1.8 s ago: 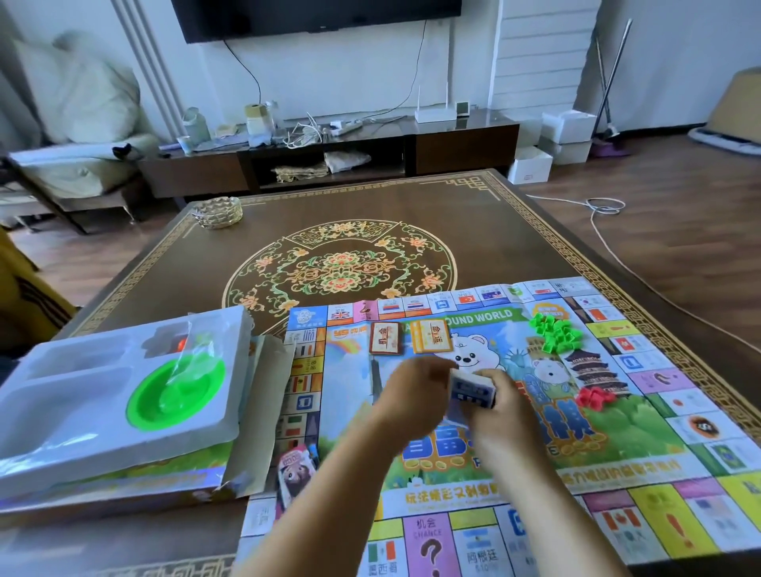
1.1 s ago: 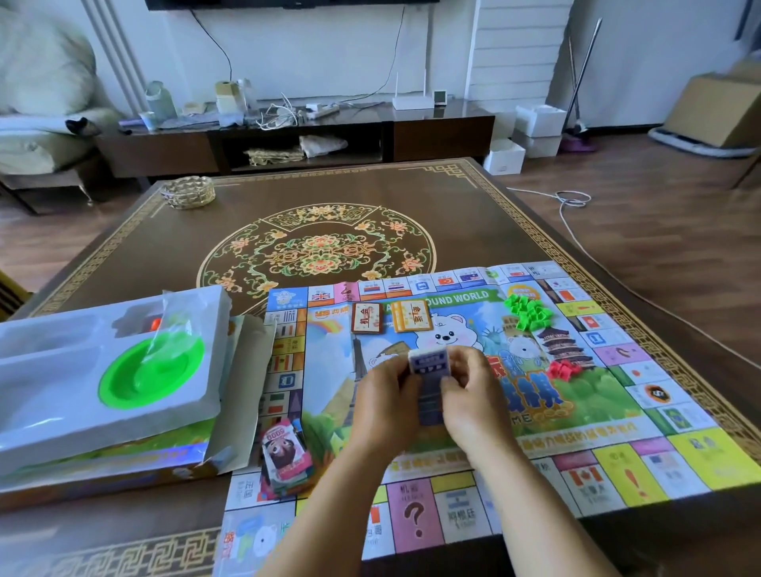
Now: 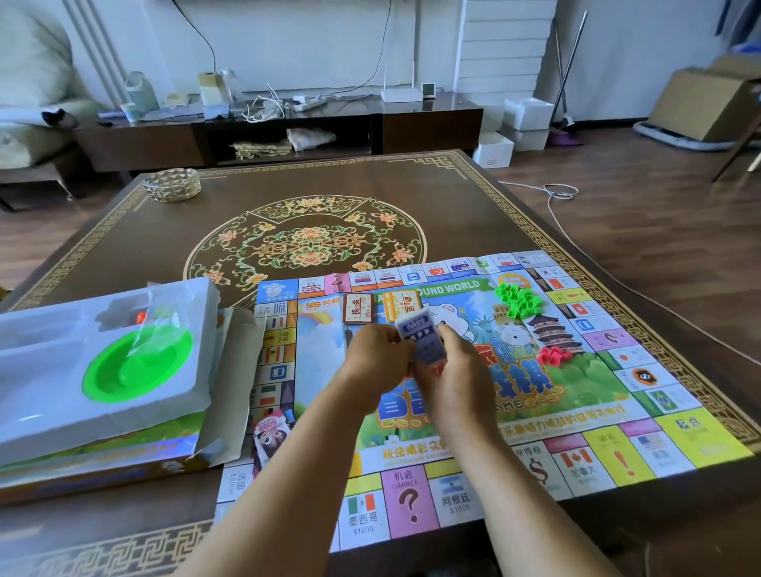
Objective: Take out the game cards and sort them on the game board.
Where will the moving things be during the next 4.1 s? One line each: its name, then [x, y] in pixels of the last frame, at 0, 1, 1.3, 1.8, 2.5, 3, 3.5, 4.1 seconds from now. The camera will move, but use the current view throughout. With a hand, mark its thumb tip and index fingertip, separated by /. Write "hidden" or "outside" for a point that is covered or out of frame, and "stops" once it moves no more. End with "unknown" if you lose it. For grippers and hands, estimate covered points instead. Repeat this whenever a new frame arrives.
blue and white card deck: [421, 337] [436, 283] [433, 286] [440, 293] stops
stack of colorful character cards: [272, 438] hidden hidden hidden hidden hidden hidden [308, 452]
left hand: [407, 347]/[422, 352] [384, 300]/[385, 308] [392, 306]/[398, 304] [391, 314]/[379, 310] [385, 311]/[381, 302] [366, 315]/[337, 306] [361, 316]/[342, 316] [316, 375]/[320, 351]
right hand: [407, 353]/[429, 330] [437, 299]/[449, 295] [434, 296]/[454, 289] [420, 312]/[425, 305] [417, 302]/[416, 300] [375, 311]/[379, 304] [374, 310]/[373, 303] [341, 376]/[340, 355]

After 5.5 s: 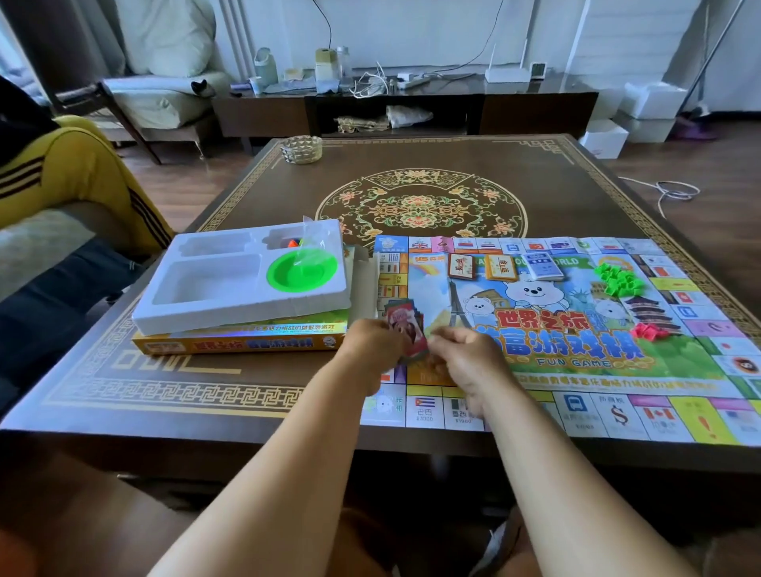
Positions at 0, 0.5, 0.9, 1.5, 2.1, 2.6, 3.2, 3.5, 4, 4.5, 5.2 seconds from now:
stack of colorful character cards: [405, 330] [450, 305] [453, 302] [445, 302] [427, 294] [464, 290] [456, 286] [451, 285] [456, 293] [469, 295] [493, 296]
blue character card: hidden hidden hidden hidden hidden hidden hidden [472, 287] [494, 299] [507, 305] [514, 291]
green character card: hidden hidden hidden hidden hidden hidden hidden hidden hidden [487, 294] [543, 299]
left hand: [409, 345]/[408, 339] [451, 307]/[466, 312] [460, 305]/[468, 309] [460, 305]/[460, 307] [444, 290]/[443, 292] [486, 297]/[487, 297] [481, 290]/[483, 291] [474, 281]/[477, 284] [484, 295]/[480, 299] [491, 293]/[485, 296] [509, 305]/[507, 302]
right hand: [423, 337]/[424, 332] [455, 309]/[447, 316] [459, 296]/[462, 309] [466, 299]/[463, 310] [477, 293]/[477, 300] [485, 291]/[481, 297] [484, 277]/[479, 289] [490, 279]/[476, 278] [503, 290]/[502, 296] [514, 290]/[522, 299] [555, 297]/[555, 304]

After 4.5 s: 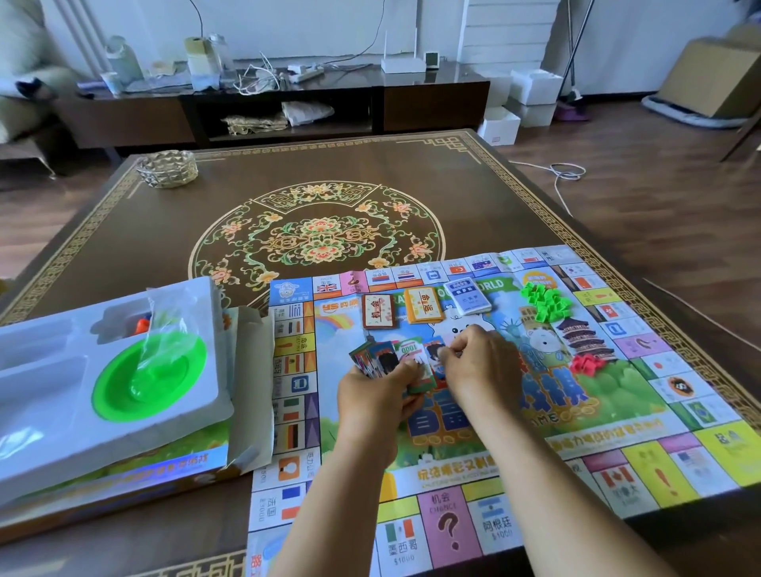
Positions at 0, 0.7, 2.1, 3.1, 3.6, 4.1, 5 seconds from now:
stack of colorful character cards: [390, 362] [419, 360] [378, 379] [380, 385] [385, 381] [375, 385] [398, 373]
green character card: [411, 357] [475, 340] hidden hidden hidden hidden hidden
blue character card: hidden hidden hidden hidden [409, 392] [431, 381] [433, 355]
green character card: hidden hidden hidden hidden hidden [400, 389] [445, 372]
left hand: [416, 358]/[409, 358] [439, 368]/[435, 365] [410, 384]/[402, 385] [405, 387]/[412, 395] [409, 391]/[401, 389] [406, 393]/[397, 387] [430, 381]/[421, 377]
right hand: [442, 339]/[452, 347] [487, 337]/[488, 343] [447, 347]/[452, 351] [496, 333]/[491, 349] [436, 353]/[444, 369] [428, 370]/[437, 380] [442, 367]/[445, 372]

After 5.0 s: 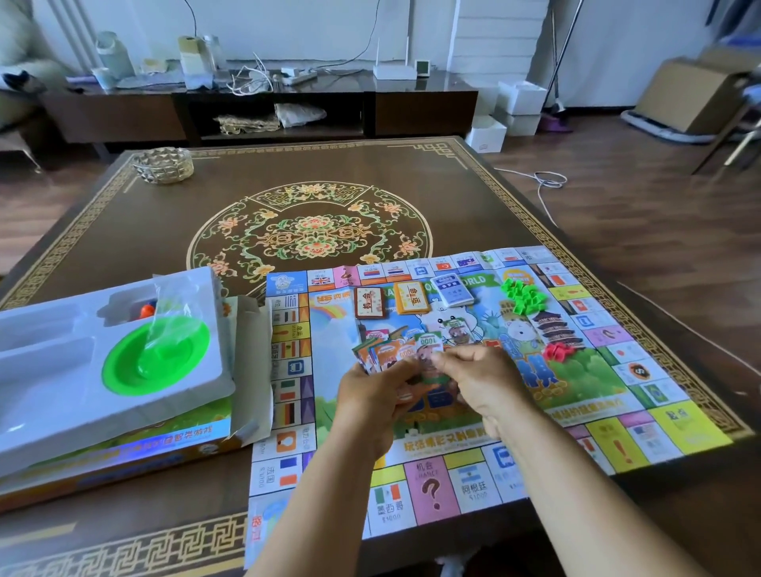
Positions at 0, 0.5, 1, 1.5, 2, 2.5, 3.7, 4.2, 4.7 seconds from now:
stack of colorful character cards: [388, 356] [388, 352] [375, 374] [338, 395] [330, 393] [348, 392] [358, 371] [364, 355] [358, 347]
green character card: [430, 353] [458, 332] stops
orange character card: hidden [408, 359] [408, 374] [383, 402] [394, 399] hidden hidden [397, 409] [397, 409]
blue character card: hidden hidden hidden hidden hidden hidden [401, 369] [429, 342] hidden
blue character card: hidden hidden hidden hidden hidden hidden hidden [392, 360] [393, 343]
left hand: [417, 362]/[409, 360] [415, 359]/[407, 356] [393, 391]/[405, 374] [375, 400]/[368, 394] [364, 389]/[356, 387] [375, 395]/[370, 389] [390, 374]/[385, 369] [387, 357]/[377, 355] [394, 350]/[385, 347]
right hand: [428, 350]/[430, 355] [459, 325]/[472, 327] [407, 373]/[414, 384] [381, 402]/[390, 406] [397, 389]/[407, 390] [375, 390]/[375, 406] [402, 368]/[398, 378] [432, 334]/[439, 347] [390, 344]/[400, 360]

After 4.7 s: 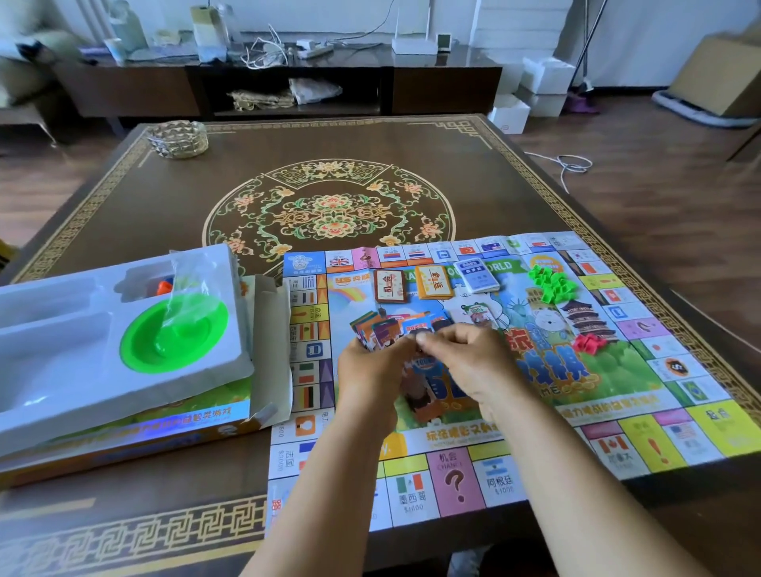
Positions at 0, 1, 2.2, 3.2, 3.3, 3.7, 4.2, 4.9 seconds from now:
stack of colorful character cards: [380, 332] [377, 334] [358, 342] [384, 344] [385, 344] [391, 342] stops
blue character card: [417, 328] [447, 332] stops
orange character card: hidden [409, 330] [420, 388] [420, 407] stops
purple character card: hidden hidden [367, 343] [418, 354] [424, 353] [444, 352] [466, 357] [473, 390]
left hand: [418, 336]/[408, 332] [416, 339]/[407, 337] [387, 351]/[376, 340] [417, 358]/[417, 349] [421, 357]/[417, 347] [423, 347]/[424, 344] [425, 346]/[422, 343] [434, 351]/[431, 349]
right hand: [415, 330]/[424, 347] [415, 336]/[418, 349] [426, 369]/[442, 370] [423, 354]/[430, 369] [428, 353]/[435, 368] [443, 349]/[447, 359] [468, 355]/[474, 361] [452, 347]/[456, 358]

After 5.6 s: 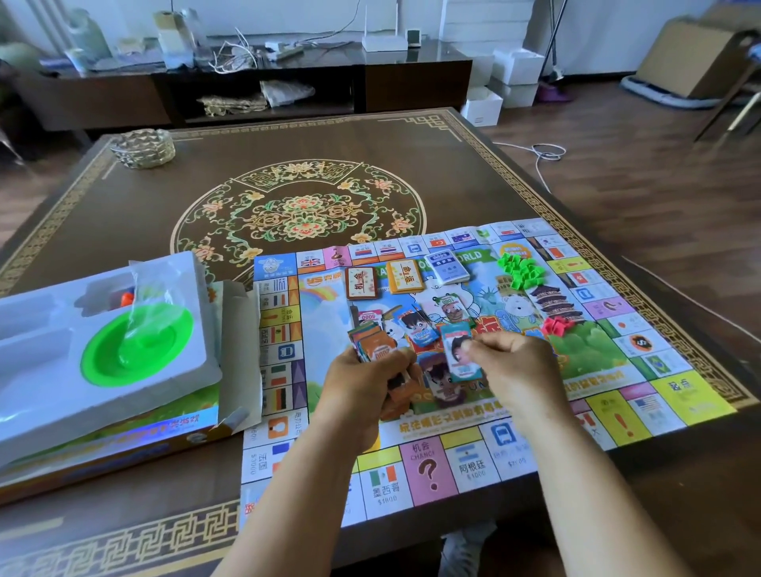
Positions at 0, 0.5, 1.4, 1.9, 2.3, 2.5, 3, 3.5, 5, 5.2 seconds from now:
stack of colorful character cards: [376, 345] [399, 350] [381, 342] [377, 342] [362, 336] [363, 338] [342, 344] [331, 348] [319, 344] [319, 345]
teal character card: [461, 352] [479, 365] hidden hidden hidden hidden hidden [468, 367] stops
orange character card: hidden [406, 355] [418, 352] [421, 351] [404, 340] [405, 342] [398, 359] [386, 383] [384, 400] hidden
orange character card: hidden hidden hidden hidden hidden hidden [353, 359] [345, 360] [395, 369] [385, 383]
left hand: [409, 353]/[404, 352] [421, 366]/[424, 349] [407, 355]/[411, 343] [405, 342]/[407, 344] [394, 343]/[392, 339] [395, 344]/[396, 339] [364, 341]/[370, 343] [350, 358]/[353, 345] [351, 343]/[342, 336] [350, 344]/[341, 337]
right hand: [460, 343]/[463, 347] [479, 341]/[488, 343] [418, 349]/[429, 355] [424, 344]/[431, 348] [404, 337]/[414, 345] [404, 342]/[413, 348] [395, 357]/[407, 365] [380, 361]/[404, 363] [388, 360]/[396, 382] [385, 367]/[408, 397]

